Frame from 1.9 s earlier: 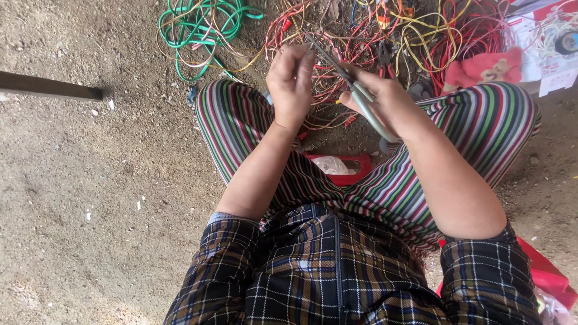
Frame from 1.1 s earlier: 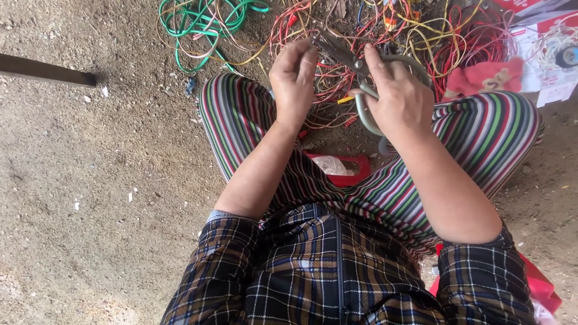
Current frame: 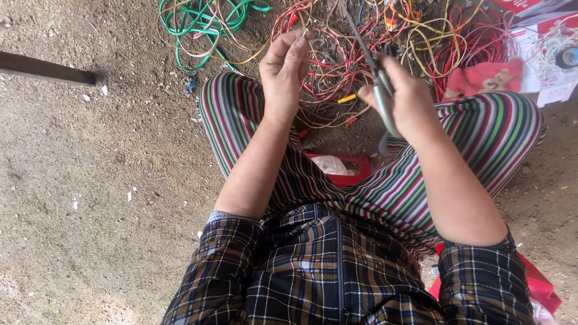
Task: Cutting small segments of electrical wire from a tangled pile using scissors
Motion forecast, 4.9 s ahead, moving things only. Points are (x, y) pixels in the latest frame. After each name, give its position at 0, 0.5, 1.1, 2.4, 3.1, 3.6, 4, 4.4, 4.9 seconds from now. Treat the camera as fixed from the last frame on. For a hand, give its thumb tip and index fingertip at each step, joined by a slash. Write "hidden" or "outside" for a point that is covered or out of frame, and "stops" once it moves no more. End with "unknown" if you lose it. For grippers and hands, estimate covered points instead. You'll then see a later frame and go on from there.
large metal scissors with gray-green handles: (377, 74) (356, 69) (358, 70) (357, 72) (358, 71) (360, 80) (366, 85) (361, 76) (361, 74)
short thin whitish wire piece: (305, 33) (310, 34) (314, 38) (312, 35) (317, 42) (318, 47) (320, 43) (314, 40) (314, 43)
left hand: (301, 42)/(309, 33) (309, 46)/(317, 42) (311, 46)/(319, 48) (309, 46)/(320, 33) (313, 51)/(322, 39) (316, 53)/(321, 49) (318, 53)/(325, 44) (312, 47)/(322, 38) (313, 50)/(321, 41)
right hand: (360, 89)/(374, 55) (339, 112)/(364, 46) (346, 89)/(363, 53) (337, 122)/(365, 48) (341, 106)/(362, 47) (346, 96)/(362, 54) (350, 96)/(360, 61) (344, 121)/(375, 44) (342, 109)/(365, 51)

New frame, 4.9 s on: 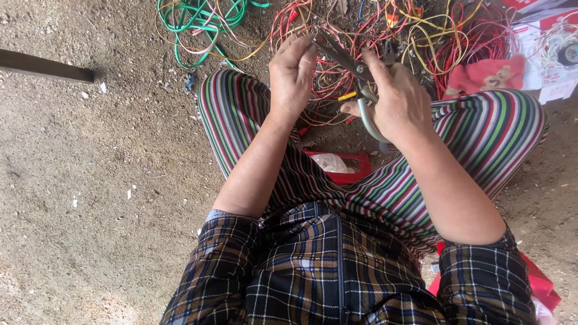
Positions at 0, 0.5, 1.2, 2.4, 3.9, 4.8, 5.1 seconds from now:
large metal scissors with gray-green handles: (361, 71) (362, 84) (357, 108) (361, 77) (364, 75) (363, 87) (371, 81)
short thin whitish wire piece: (314, 40) (317, 44) (288, 44) (314, 44) (314, 44) (313, 41) (314, 38)
left hand: (313, 47)/(321, 39) (315, 57)/(322, 48) (286, 53)/(301, 35) (319, 62)/(324, 53) (318, 58)/(327, 53) (321, 56)/(327, 51) (314, 54)/(324, 35)
right hand: (342, 107)/(366, 49) (349, 100)/(363, 72) (355, 120)/(349, 91) (338, 119)/(361, 51) (354, 95)/(367, 50) (352, 104)/(356, 70) (356, 99)/(362, 73)

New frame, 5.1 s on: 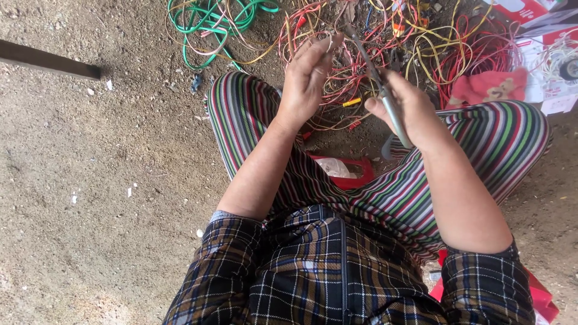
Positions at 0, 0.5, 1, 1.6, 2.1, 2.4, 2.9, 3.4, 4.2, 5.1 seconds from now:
large metal scissors with gray-green handles: (381, 87) (376, 80) (380, 75) (378, 76) (378, 78) (377, 78) (391, 61) (376, 78) (388, 70) (380, 78)
short thin whitish wire piece: (329, 42) (325, 46) (332, 50) (331, 52) (329, 45) (331, 46) (351, 64) (334, 48) (355, 83) (337, 47)
left hand: (328, 57)/(338, 38) (331, 59)/(333, 46) (329, 62)/(339, 41) (327, 61)/(333, 48) (331, 63)/(336, 60) (334, 66)/(338, 62) (345, 82)/(353, 73) (334, 65)/(339, 60) (340, 86)/(353, 80) (331, 66)/(337, 59)
right hand: (366, 103)/(373, 78) (361, 120)/(380, 62) (369, 95)/(386, 56) (368, 99)/(384, 59) (365, 98)/(383, 57) (367, 98)/(382, 57) (382, 81)/(398, 41) (367, 100)/(382, 61) (376, 86)/(395, 48) (372, 94)/(387, 57)

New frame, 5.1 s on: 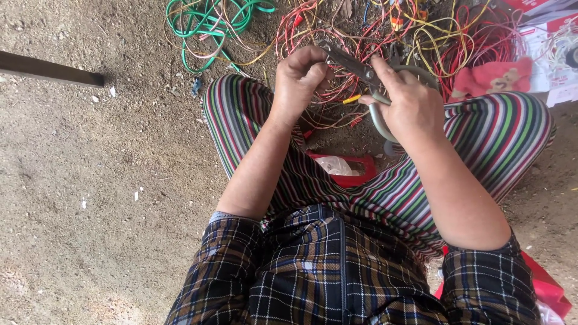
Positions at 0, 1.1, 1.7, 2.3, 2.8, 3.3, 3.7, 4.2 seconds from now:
short thin whitish wire piece: (325, 48) (321, 44) (322, 45) (326, 48) (328, 53) (331, 59) (327, 55) (320, 65)
right hand: (364, 92)/(376, 56) (353, 97)/(374, 48) (353, 100)/(375, 51) (355, 92)/(376, 45) (359, 94)/(378, 47) (363, 99)/(376, 60) (364, 91)/(384, 49) (359, 109)/(368, 68)

